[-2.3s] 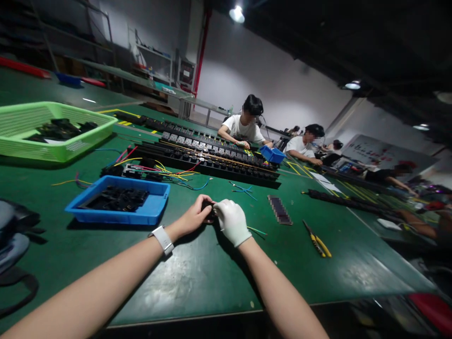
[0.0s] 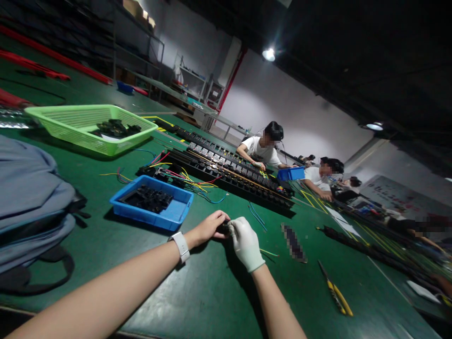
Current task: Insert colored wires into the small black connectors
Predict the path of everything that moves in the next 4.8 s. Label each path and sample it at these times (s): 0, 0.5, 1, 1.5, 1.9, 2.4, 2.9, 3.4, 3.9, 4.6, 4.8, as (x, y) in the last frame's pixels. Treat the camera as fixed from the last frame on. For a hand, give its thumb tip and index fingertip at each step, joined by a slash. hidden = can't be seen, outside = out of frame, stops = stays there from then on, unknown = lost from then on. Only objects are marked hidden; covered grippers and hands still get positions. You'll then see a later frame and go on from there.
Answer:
left hand: (228, 214)/(229, 220) (231, 219)/(228, 219) (230, 219)/(228, 220) (230, 219)/(229, 219) (231, 220)/(229, 219) (231, 221)/(229, 219) (231, 222)/(230, 220) (231, 222)/(230, 220) (231, 224)/(230, 219) stops

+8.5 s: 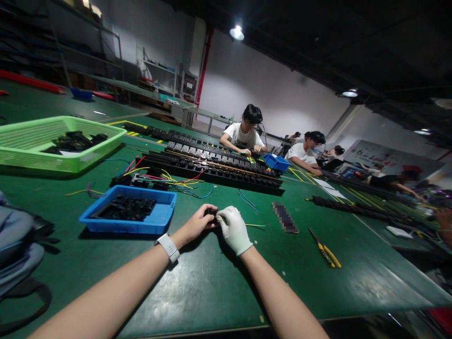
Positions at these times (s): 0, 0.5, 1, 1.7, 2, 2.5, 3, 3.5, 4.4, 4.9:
small black connector with colored wires: (214, 218) (213, 217) (213, 218) (214, 218) (215, 218) (214, 217) (214, 217) (213, 215) (198, 185) (199, 191)
left hand: (217, 217)/(217, 210) (217, 217)/(217, 210) (217, 209)/(216, 210) (216, 208)/(216, 210) (216, 208)/(216, 210) (216, 208)/(215, 209) (217, 211)/(215, 210) (215, 210)/(212, 206) (213, 214)/(214, 216) (214, 216)/(215, 219)
right hand: (219, 216)/(216, 218) (218, 216)/(217, 218) (218, 216)/(216, 217) (219, 215)/(216, 209) (220, 214)/(216, 209) (220, 217)/(215, 207) (220, 217)/(214, 208) (220, 219)/(214, 209) (199, 179)/(199, 175) (129, 219)/(129, 209)

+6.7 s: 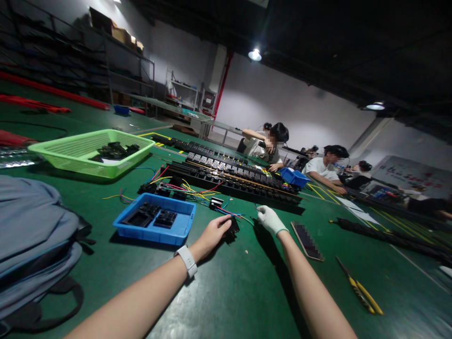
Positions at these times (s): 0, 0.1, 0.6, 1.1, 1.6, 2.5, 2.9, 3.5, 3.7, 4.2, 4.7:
short blue wire: (260, 208) (257, 209) (245, 222) (241, 228) (241, 229) hidden hidden hidden hidden hidden hidden
left hand: (233, 221)/(234, 216) (235, 222)/(234, 214) (240, 235)/(238, 219) (240, 239)/(236, 224) (240, 234)/(235, 223) stops
right hand: (259, 213)/(255, 211) (257, 213)/(253, 211) (247, 225)/(243, 225) (244, 231)/(240, 231) stops

